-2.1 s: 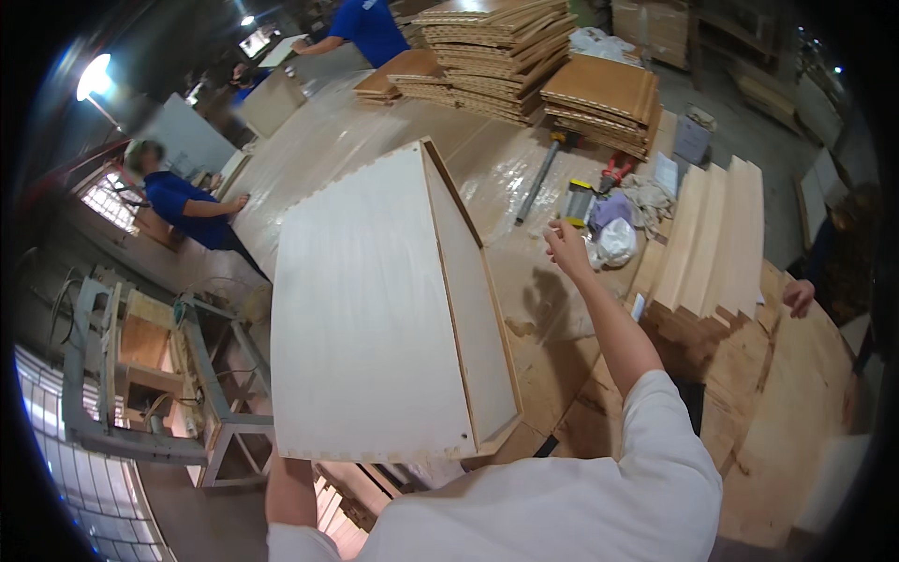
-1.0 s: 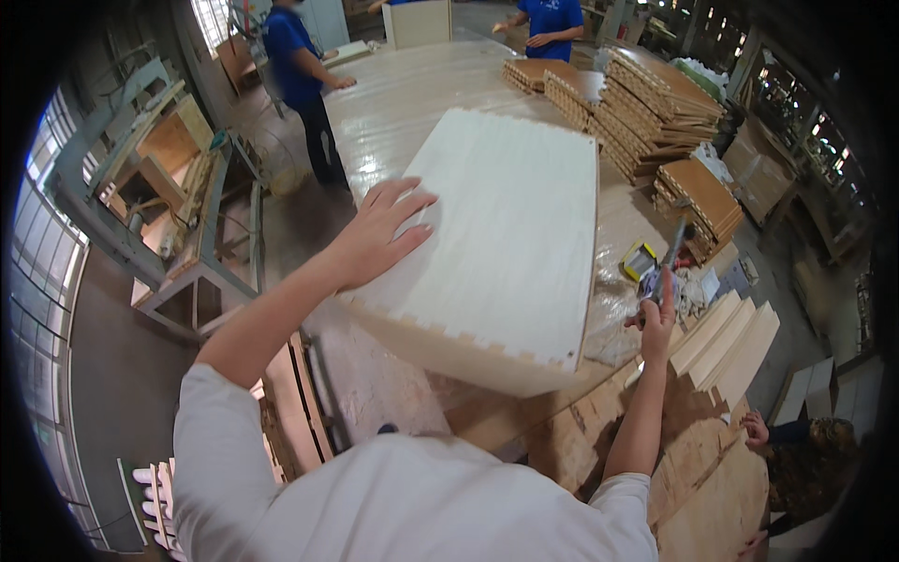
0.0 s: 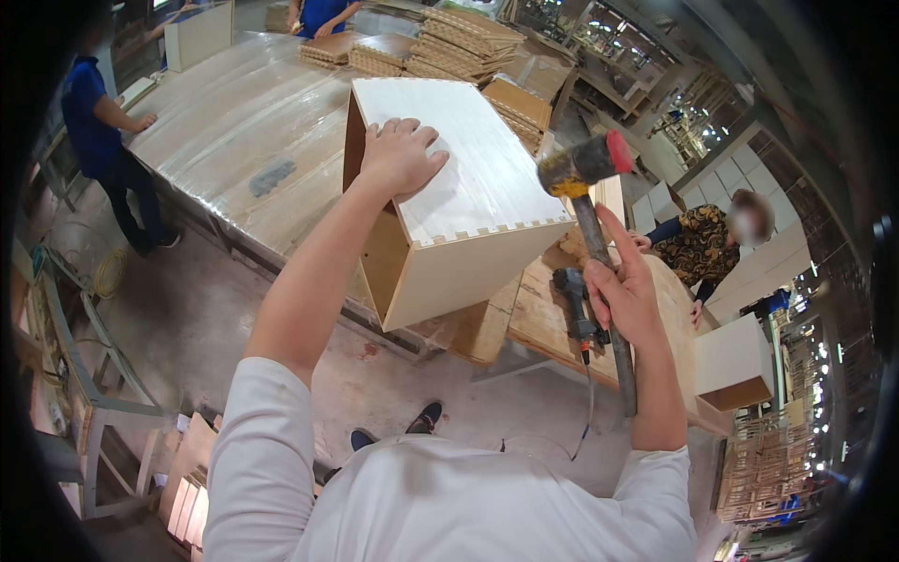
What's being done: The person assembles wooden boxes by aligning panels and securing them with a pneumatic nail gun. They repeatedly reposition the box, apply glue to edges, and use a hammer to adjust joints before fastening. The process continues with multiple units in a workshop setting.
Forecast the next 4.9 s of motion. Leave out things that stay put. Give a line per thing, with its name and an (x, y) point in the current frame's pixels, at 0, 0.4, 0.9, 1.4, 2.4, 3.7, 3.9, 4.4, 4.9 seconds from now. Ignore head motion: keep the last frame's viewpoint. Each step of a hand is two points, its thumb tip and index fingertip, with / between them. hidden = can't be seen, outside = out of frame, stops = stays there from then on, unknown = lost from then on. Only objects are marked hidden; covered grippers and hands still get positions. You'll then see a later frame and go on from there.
red-faced mallet: (596, 246) (544, 248) (533, 250) (521, 266) (549, 263) (566, 263) (551, 269) (641, 259) (600, 244)
left hand: (443, 153)/(429, 133) (439, 150)/(431, 133) (434, 145)/(428, 133) (432, 143)/(430, 134) stops
right hand: (594, 262)/(601, 210) (544, 274)/(541, 219) (525, 280)/(526, 227) (526, 284)/(526, 234) (542, 277)/(550, 230) (544, 279)/(556, 231) (539, 288)/(547, 245) (637, 249)/(636, 218) (588, 236)/(581, 212)

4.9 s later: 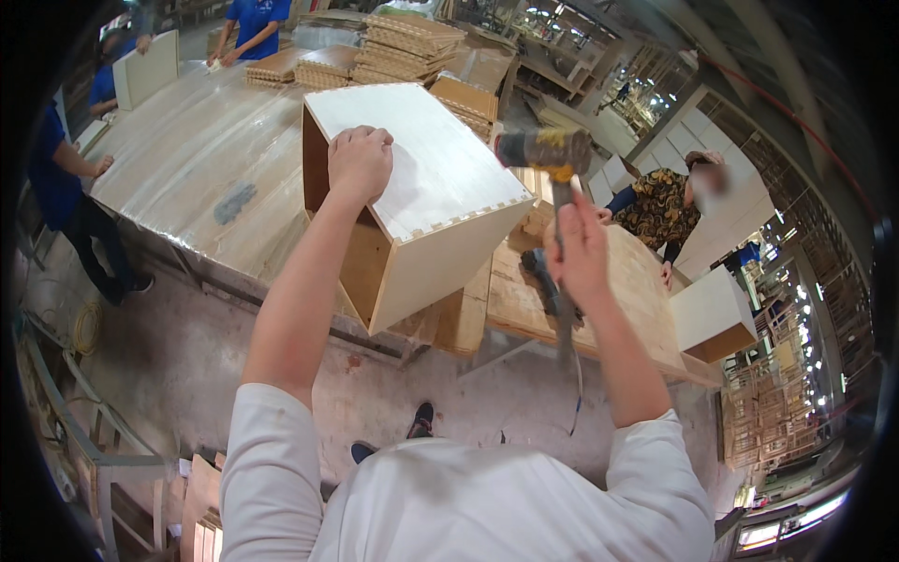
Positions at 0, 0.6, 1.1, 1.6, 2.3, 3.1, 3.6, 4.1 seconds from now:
white wooden drawer box: (407, 201) (404, 202) (404, 205) (422, 193) (400, 179) (342, 219) (380, 201) (454, 194)
red-faced mallet: (563, 218) (524, 241) (507, 221) (583, 298) (489, 186) (461, 135) stops
left hand: (386, 146)/(387, 140) (383, 147)/(386, 145) (382, 146)/(387, 147) (378, 152)/(383, 149) (347, 171)/(349, 168) (285, 285)/(280, 271) (375, 326)/(370, 318) (436, 298)/(425, 284)
right hand: (552, 213)/(541, 193) (517, 229)/(503, 206) (498, 233)/(484, 197) (576, 294)/(574, 277) (458, 199)/(447, 185) (447, 232)/(439, 227) (511, 291)/(507, 285) (565, 328)/(561, 321)

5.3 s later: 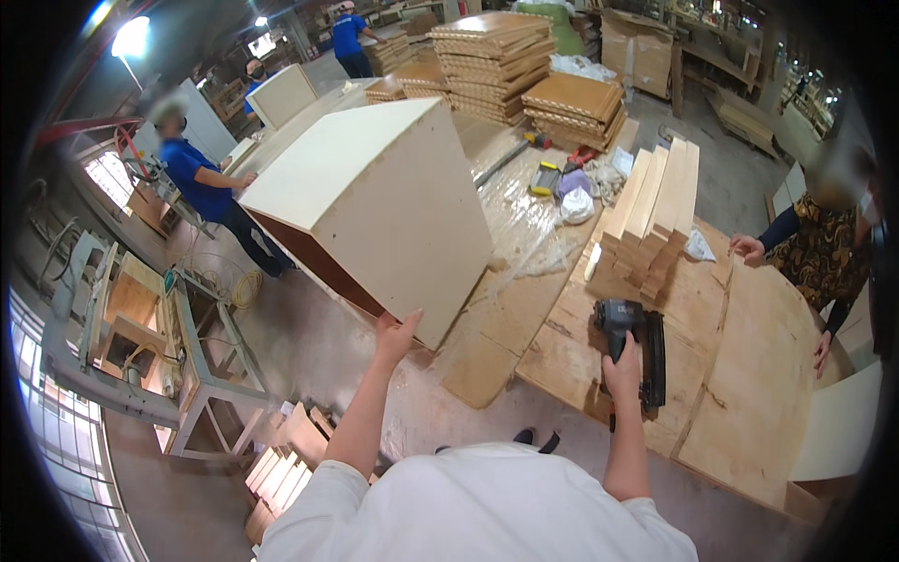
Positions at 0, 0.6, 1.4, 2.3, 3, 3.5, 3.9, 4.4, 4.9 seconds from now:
white wooden drawer box: (377, 218) (418, 249) (406, 260) (400, 264) (396, 266) (402, 261) (395, 261) (389, 255) (401, 255)
gray pneumatic nail gun: (629, 351) (651, 333) (601, 292) (501, 277) (508, 295) (453, 289) (407, 293) (362, 301) (665, 388)
left hand: (417, 313)/(409, 300) (323, 273)/(323, 233) (334, 245)/(343, 222) (335, 240)/(347, 219) (336, 237)/(348, 215) (340, 229)/(354, 208) (343, 227)/(356, 206) (344, 221)/(357, 199) (342, 238)/(369, 229)
right hand: (607, 356)/(628, 330) (640, 333)/(649, 316) (547, 289)/(564, 255) (409, 305)/(445, 259) (429, 323)/(458, 284) (369, 333)/(408, 287) (323, 355)/(362, 299) (287, 363)/(315, 325) (648, 398)/(659, 367)

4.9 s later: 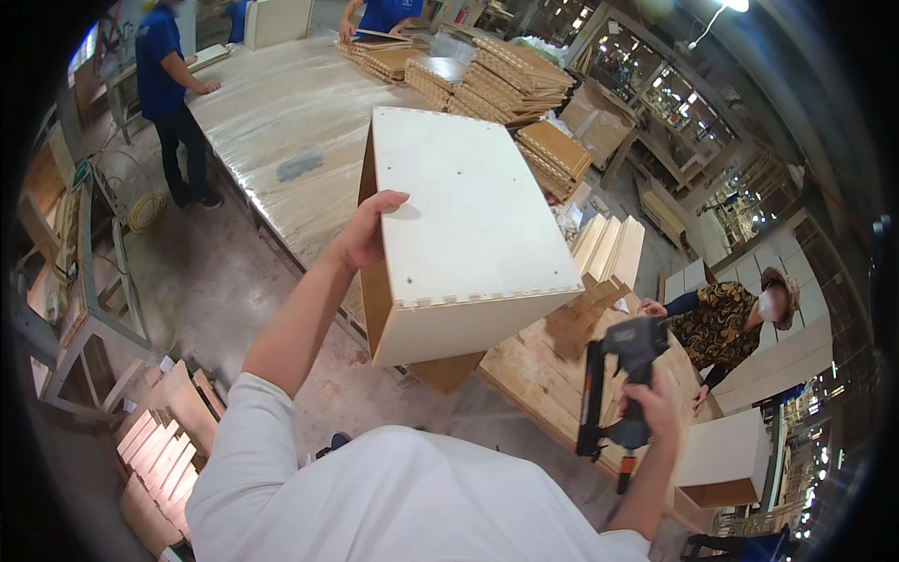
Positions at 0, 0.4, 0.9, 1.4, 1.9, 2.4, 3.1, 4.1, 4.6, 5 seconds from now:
white wooden drawer box: (457, 236) (439, 234) (387, 190) (458, 210) (399, 215) (444, 248) (444, 249) (455, 249) (441, 242) (424, 242)
gray pneumatic nail gun: (625, 386) (569, 383) (562, 356) (565, 357) (557, 375) (645, 340) (620, 332) (566, 292) (484, 265) (444, 263)
left hand: (405, 196)/(423, 198) (345, 234)/(369, 231) (404, 184)/(400, 170) (566, 257)/(579, 263) (280, 208)/(280, 200) (349, 326)/(343, 313) (352, 333)/(345, 323) (363, 334)/(359, 323) (364, 335)/(355, 328) (365, 337)/(354, 331)
right hand: (629, 386)/(633, 368) (568, 380)/(572, 371) (560, 354)/(565, 348) (562, 352)/(566, 343) (557, 371)/(563, 358) (666, 340)/(663, 316) (635, 326)/(629, 311) (583, 310)/(580, 285) (495, 293)/(501, 259) (452, 280)/(464, 267)

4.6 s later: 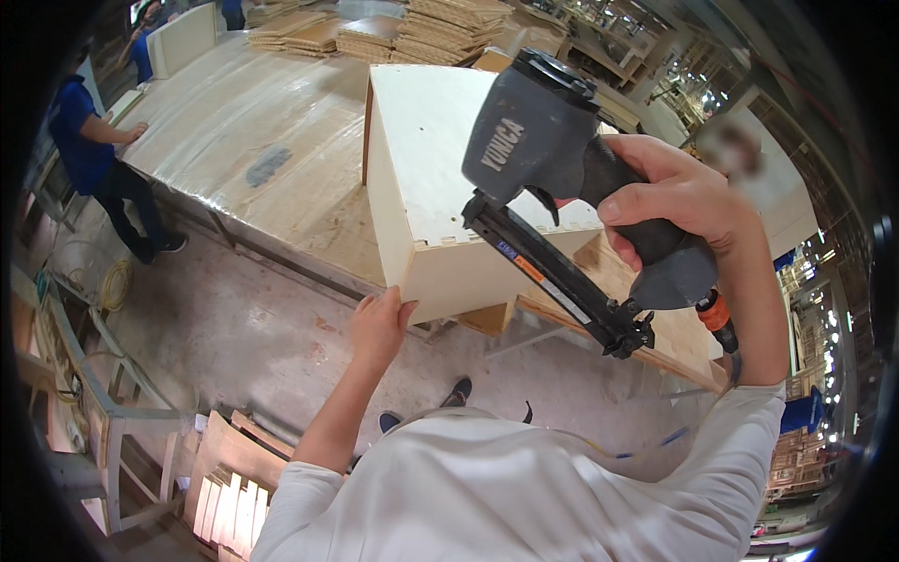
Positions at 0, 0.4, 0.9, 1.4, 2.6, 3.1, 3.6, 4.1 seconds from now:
white wooden drawer box: (457, 190) (440, 194) (463, 189) (443, 192) (429, 193) (434, 155) (433, 177) (431, 176)
gray pneumatic nail gun: (573, 197) (542, 203) (674, 242) (611, 285) (594, 294) stops
left hand: (412, 302)/(400, 298) (414, 303)/(400, 302) (397, 307)/(386, 295) (358, 301)/(365, 291) (345, 146)/(354, 155) (297, 119)/(280, 138) (307, 166)/(303, 187) (321, 244)/(327, 233)
right hand: (606, 217)/(583, 189) (573, 215)/(557, 203) (701, 246)/(681, 220) (611, 291)/(616, 281) (507, 293)/(500, 284) (527, 210)/(504, 217) (509, 198)/(499, 205) (505, 163)/(495, 166)

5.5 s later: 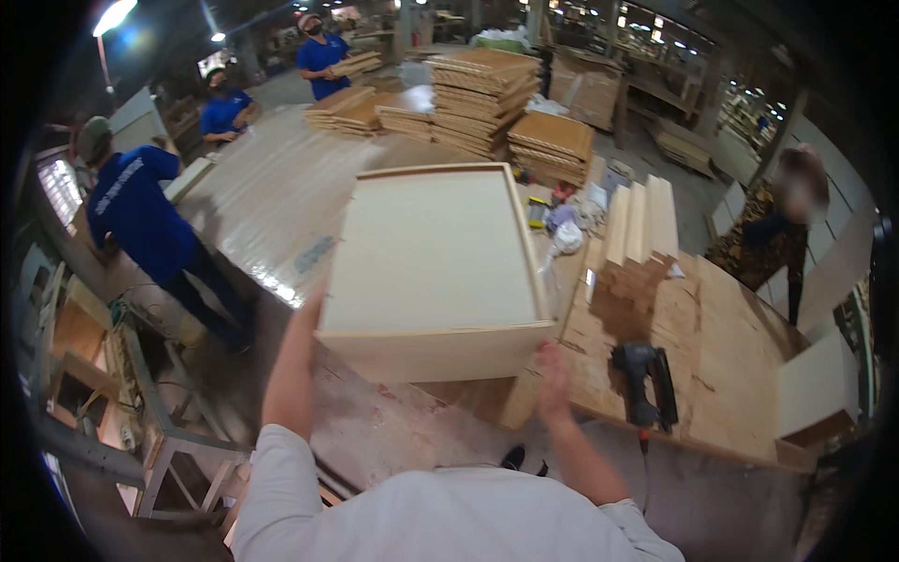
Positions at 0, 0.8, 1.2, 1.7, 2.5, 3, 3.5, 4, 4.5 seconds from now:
white wooden drawer box: (435, 270) (390, 285) (402, 290) (386, 278) (412, 270) (421, 277) (428, 290) stops
white plastic glue bag: (566, 239) (566, 239) (566, 239) (566, 239) (578, 225) (583, 285) (430, 343) (388, 352) (444, 339)
left hand: (323, 276)/(329, 272) (362, 396)/(328, 377) (353, 404)/(334, 386) (393, 452)/(372, 433) (363, 405)/(325, 377) (344, 334)/(310, 294) (346, 316)/(329, 284) stops
right hand: (536, 347)/(526, 338) (486, 206)/(482, 201) (532, 224)/(513, 237) (542, 241)/(550, 244) (602, 229)/(585, 215) (600, 271)/(563, 251) (421, 332)/(416, 310) (372, 353)/(376, 334) (422, 338)/(430, 324)

